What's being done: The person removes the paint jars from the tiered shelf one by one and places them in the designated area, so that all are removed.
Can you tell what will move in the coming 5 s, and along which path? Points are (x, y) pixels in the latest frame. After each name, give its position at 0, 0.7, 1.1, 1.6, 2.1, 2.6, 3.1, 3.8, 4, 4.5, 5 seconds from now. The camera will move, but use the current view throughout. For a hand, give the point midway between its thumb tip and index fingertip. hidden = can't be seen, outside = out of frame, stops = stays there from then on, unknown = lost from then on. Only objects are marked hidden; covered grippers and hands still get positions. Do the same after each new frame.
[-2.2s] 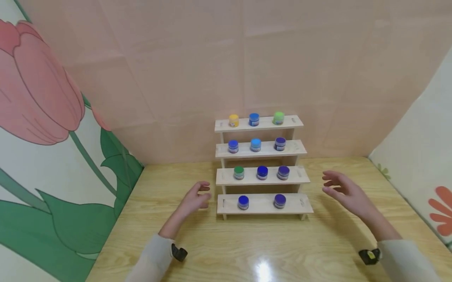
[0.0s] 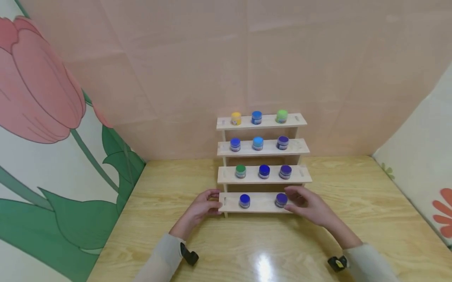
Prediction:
purple paint jar: (281, 201) (281, 200) (287, 200) (306, 202) (324, 195) (326, 188) (326, 182) (323, 178) stops
right hand: (294, 199) (289, 201) (294, 201) (313, 202) (332, 196) (334, 187) (332, 181) (331, 177) (332, 176) (336, 181) (325, 191)

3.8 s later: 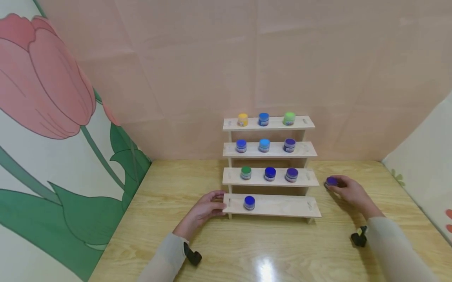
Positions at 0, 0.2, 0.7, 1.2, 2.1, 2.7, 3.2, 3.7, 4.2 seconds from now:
right hand: (338, 181) (339, 181) (344, 186) (332, 195) (296, 202) (278, 202) (266, 202) (258, 202) (255, 202)

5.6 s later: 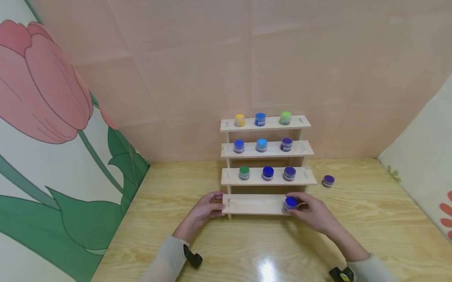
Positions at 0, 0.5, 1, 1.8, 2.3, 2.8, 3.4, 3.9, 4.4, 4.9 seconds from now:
blue paint jar: (290, 204) (316, 202) (335, 196) (344, 187) (342, 184) stops
right hand: (296, 204) (321, 201) (341, 195) (351, 187) (347, 182) (346, 179) (347, 176) (344, 168) (334, 171) (320, 169)

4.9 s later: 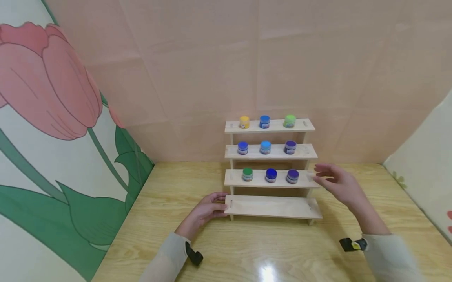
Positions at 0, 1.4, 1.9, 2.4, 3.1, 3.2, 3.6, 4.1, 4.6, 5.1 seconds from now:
purple paint jar: (292, 176) (293, 176) (293, 175) (300, 176) (329, 176) (334, 177) (347, 178) (356, 181) (361, 185) (359, 185)
right hand: (323, 172) (302, 174) (299, 175) (307, 175) (336, 174) (341, 175) (354, 177) (363, 178) (365, 182) (365, 183)

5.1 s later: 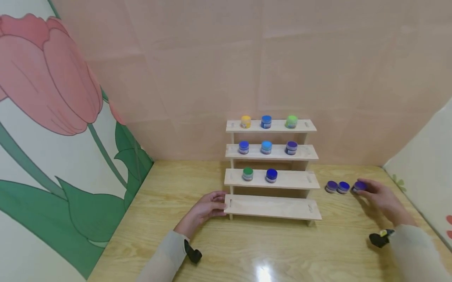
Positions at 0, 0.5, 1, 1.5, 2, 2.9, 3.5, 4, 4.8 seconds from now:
right hand: (365, 185) (363, 184) (367, 175) (355, 174) (340, 175) (308, 175) (296, 173) (288, 173) (279, 174)

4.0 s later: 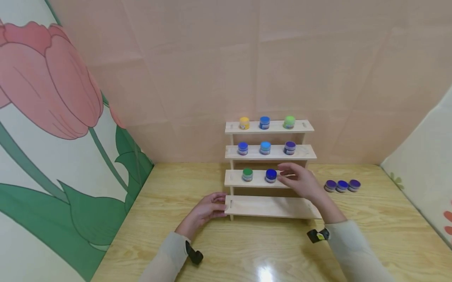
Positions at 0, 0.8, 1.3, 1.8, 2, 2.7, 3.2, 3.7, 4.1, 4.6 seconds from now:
dark blue paint jar: (271, 175) (271, 175) (272, 174) (289, 176) (298, 178) (327, 183) (336, 189) (340, 195) (338, 197) (336, 198)
right hand: (287, 173) (278, 174) (279, 174) (295, 175) (303, 176) (332, 182) (341, 187) (344, 194) (343, 197) (342, 197)

